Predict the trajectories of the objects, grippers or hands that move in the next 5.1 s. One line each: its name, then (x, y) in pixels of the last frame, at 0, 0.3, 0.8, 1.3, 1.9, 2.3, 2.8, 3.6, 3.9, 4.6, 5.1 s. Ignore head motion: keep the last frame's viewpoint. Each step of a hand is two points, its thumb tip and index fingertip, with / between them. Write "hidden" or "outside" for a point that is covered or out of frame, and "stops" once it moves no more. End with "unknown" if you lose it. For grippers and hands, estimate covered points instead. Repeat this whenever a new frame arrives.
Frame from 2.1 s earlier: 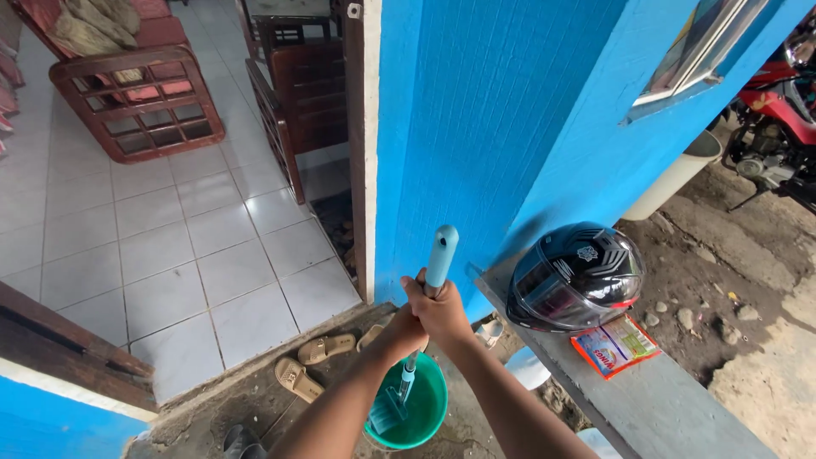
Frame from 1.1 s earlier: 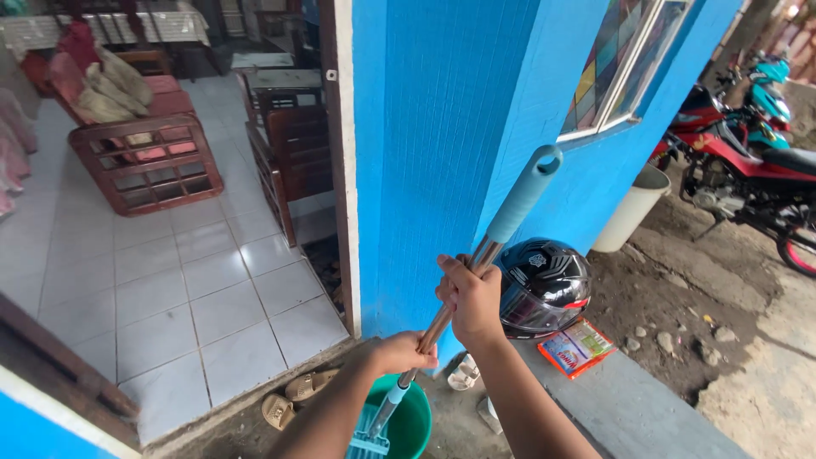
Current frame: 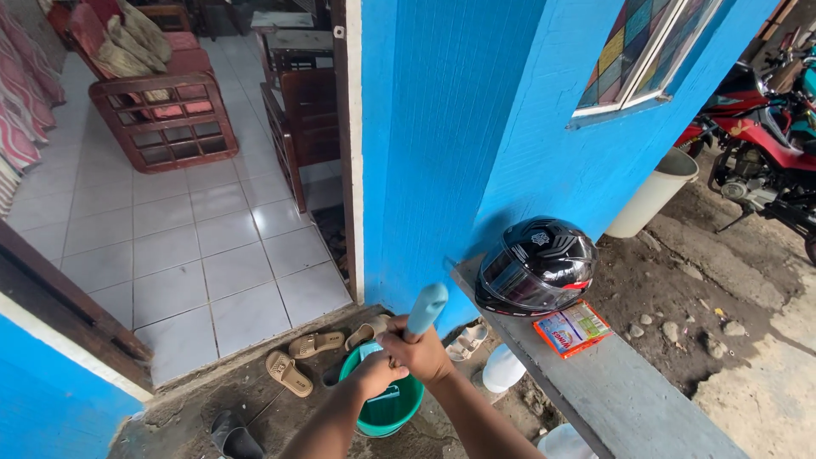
teal flat mop with steel pole: (398, 357) (392, 349) (383, 336) (389, 322) (395, 319) (397, 315) (401, 314) (417, 348) (420, 304) (429, 272) (459, 232)
left hand: (408, 372)/(399, 367) (407, 359)/(399, 337) (403, 342)/(402, 328) (405, 340)/(412, 314) (414, 307)/(413, 306) (417, 305)/(415, 308) (416, 317)/(418, 312) (423, 378)/(420, 369) (442, 300)/(436, 290) (420, 269)/(407, 249) (427, 303)/(414, 269)
right hand: (380, 341)/(395, 348) (381, 318)/(387, 327) (369, 315)/(377, 323) (377, 304)/(381, 307) (384, 275)/(394, 286) (388, 264)/(400, 273) (390, 280)/(400, 290) (447, 343)/(429, 328) (464, 324)/(449, 299) (422, 268)/(425, 266) (464, 198)/(464, 206)

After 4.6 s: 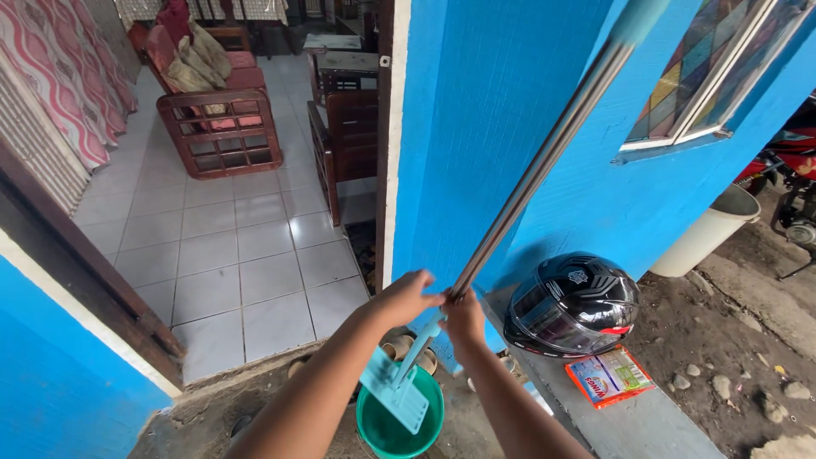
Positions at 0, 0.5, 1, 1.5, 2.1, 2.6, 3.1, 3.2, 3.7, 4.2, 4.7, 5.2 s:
teal flat mop with steel pole: (451, 303) (485, 266) (502, 250) (504, 239) (540, 215) (569, 241) (614, 226) (626, 227) (633, 229) (651, 265) (655, 267) (640, 227)
left hand: (442, 299)/(431, 278) (446, 335)/(436, 298) (468, 293)/(466, 275) (472, 272)/(467, 253) (401, 321)/(404, 315) (414, 320)/(418, 315) (443, 324)/(449, 312) (450, 324)/(454, 314) (455, 318)/(468, 303) (452, 308)/(467, 296) (463, 302)/(471, 286) (466, 316)/(471, 305)
right hand: (444, 299)/(447, 297) (491, 234)/(492, 241) (465, 319)/(485, 295) (456, 281)/(459, 283) (499, 216)/(504, 214) (505, 244)/(550, 240) (603, 221)/(632, 205) (622, 218)/(669, 201) (602, 223)/(660, 226) (604, 252)/(641, 253) (604, 244)/(647, 255) (580, 224)/(626, 204)

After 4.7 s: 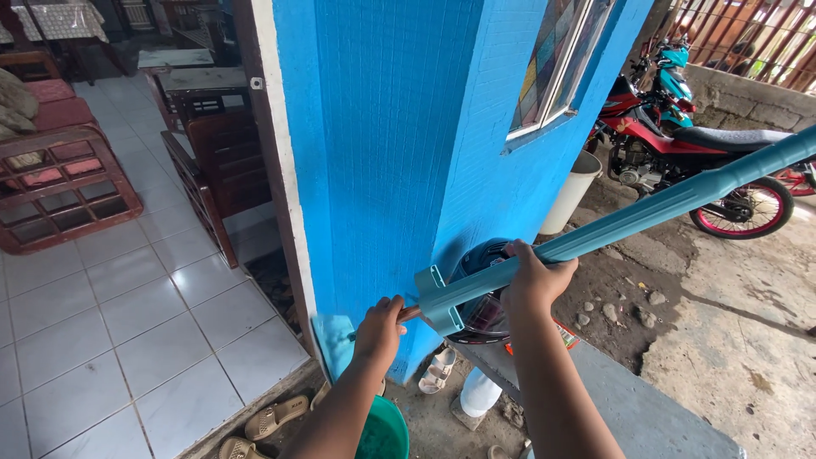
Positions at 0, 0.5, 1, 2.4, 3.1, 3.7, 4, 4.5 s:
teal flat mop with steel pole: (557, 250) (538, 217) (541, 231) (542, 267) (545, 287) (570, 281) (558, 280) (553, 274)
left hand: (399, 324)/(404, 306) (405, 336)/(407, 323) (410, 344)/(415, 333) (393, 338)/(384, 339) (391, 346)/(394, 338) (355, 301)/(325, 286) (378, 310)/(374, 313) (424, 348)/(417, 334)
right hand: (515, 240)/(550, 242) (493, 230)/(525, 202) (496, 242)/(523, 219) (512, 261)/(514, 254) (498, 293)/(518, 280) (545, 293)/(562, 277) (524, 282)/(544, 273) (535, 271)/(553, 261)

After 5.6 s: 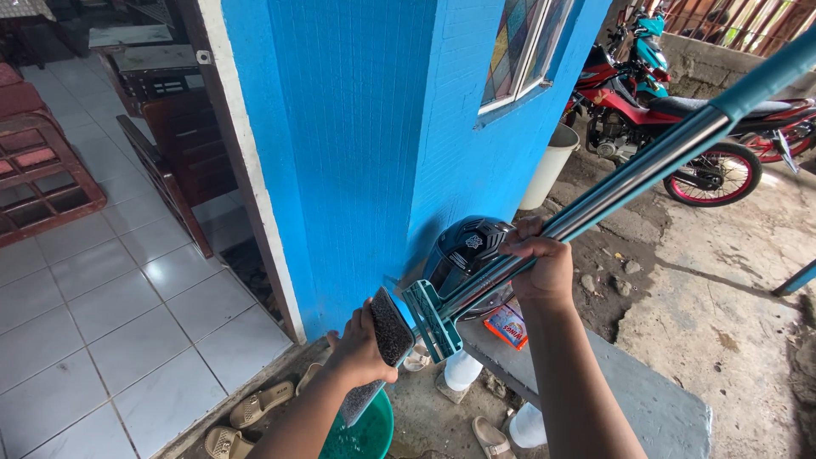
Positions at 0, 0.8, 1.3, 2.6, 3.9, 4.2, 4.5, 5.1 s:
teal flat mop with steel pole: (542, 240) (546, 236) (545, 243) (531, 238) (558, 259) (567, 257) (566, 251) (564, 247)
left hand: (393, 382)/(364, 297) (354, 385)/(395, 324) (379, 376)/(360, 296) (367, 391)/(373, 307) (339, 423)/(385, 337) (333, 416)/(385, 333) (349, 414)/(389, 324) (388, 395)/(370, 304)
right hand: (522, 252)/(536, 235) (529, 247)/(538, 235) (531, 218)/(530, 220) (547, 218)/(531, 208) (578, 274)/(571, 239) (593, 273)/(586, 234) (586, 265)/(580, 228) (573, 260)/(574, 229)

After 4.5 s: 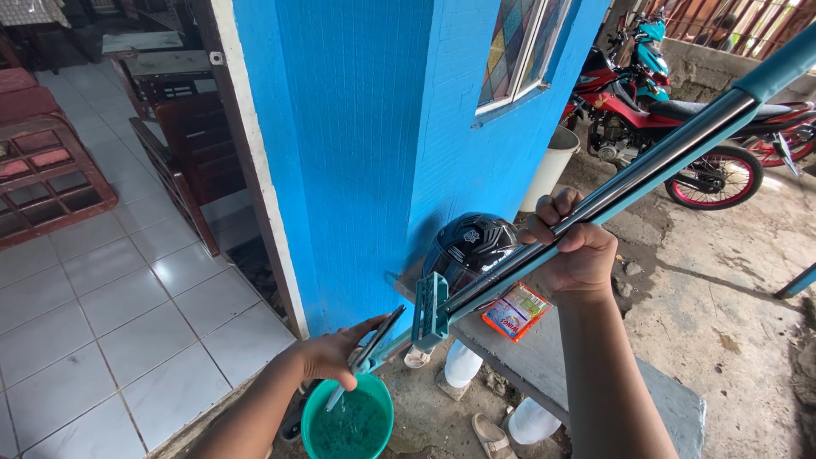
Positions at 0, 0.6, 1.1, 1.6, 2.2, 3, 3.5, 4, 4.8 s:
teal flat mop with steel pole: (556, 237) (555, 234) (547, 218) (546, 227) (529, 228) (530, 214) (525, 224) (519, 233) (538, 221)
left hand: (350, 394)/(389, 311) (387, 378)/(372, 291) (389, 375)/(366, 290) (383, 387)/(366, 302) (418, 364)/(422, 355) (406, 323)/(405, 317) (403, 340)/(397, 324) (407, 353)/(412, 356) (359, 378)/(357, 365)
right hand: (572, 247)/(567, 213) (561, 243)/(562, 215) (540, 224)/(554, 191) (543, 256)/(549, 213) (531, 253)/(523, 203) (531, 228)/(543, 183) (525, 238)/(529, 201) (521, 208)/(531, 198) (575, 167)/(580, 165)

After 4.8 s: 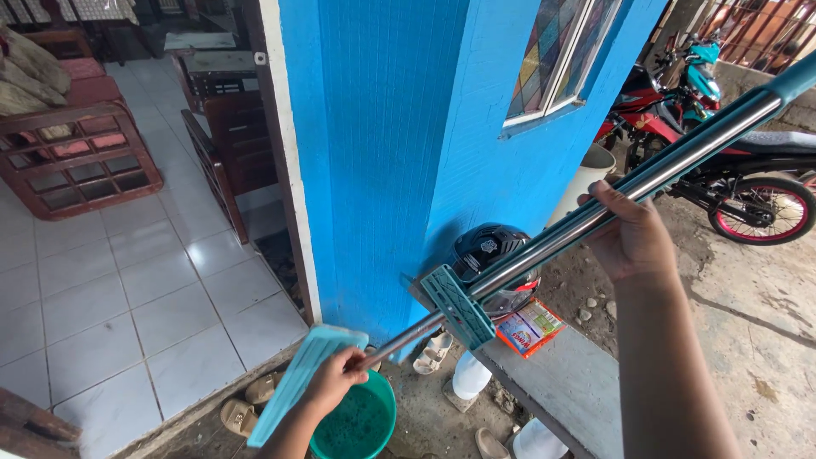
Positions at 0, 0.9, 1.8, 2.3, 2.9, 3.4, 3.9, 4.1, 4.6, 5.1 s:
teal flat mop with steel pole: (561, 237) (567, 246) (550, 262) (543, 266) (535, 276) (523, 275) (512, 316) (516, 318) (481, 327) (469, 352)
left hand: (369, 378)/(368, 365) (345, 368)/(360, 315) (391, 358)/(392, 349) (387, 354)/(384, 348) (389, 357)/(375, 343) (368, 337)/(369, 315) (353, 310)/(303, 298) (318, 301)/(278, 304) (328, 273)/(305, 279) (328, 288)/(306, 287)
right hand: (603, 185)/(608, 183) (597, 218)/(610, 199) (566, 235)/(565, 233) (548, 244)/(558, 229) (556, 255)/(564, 250) (534, 255)/(545, 236) (575, 331)/(572, 317) (577, 334)/(574, 321) (501, 335)/(529, 325) (435, 357)/(439, 324)

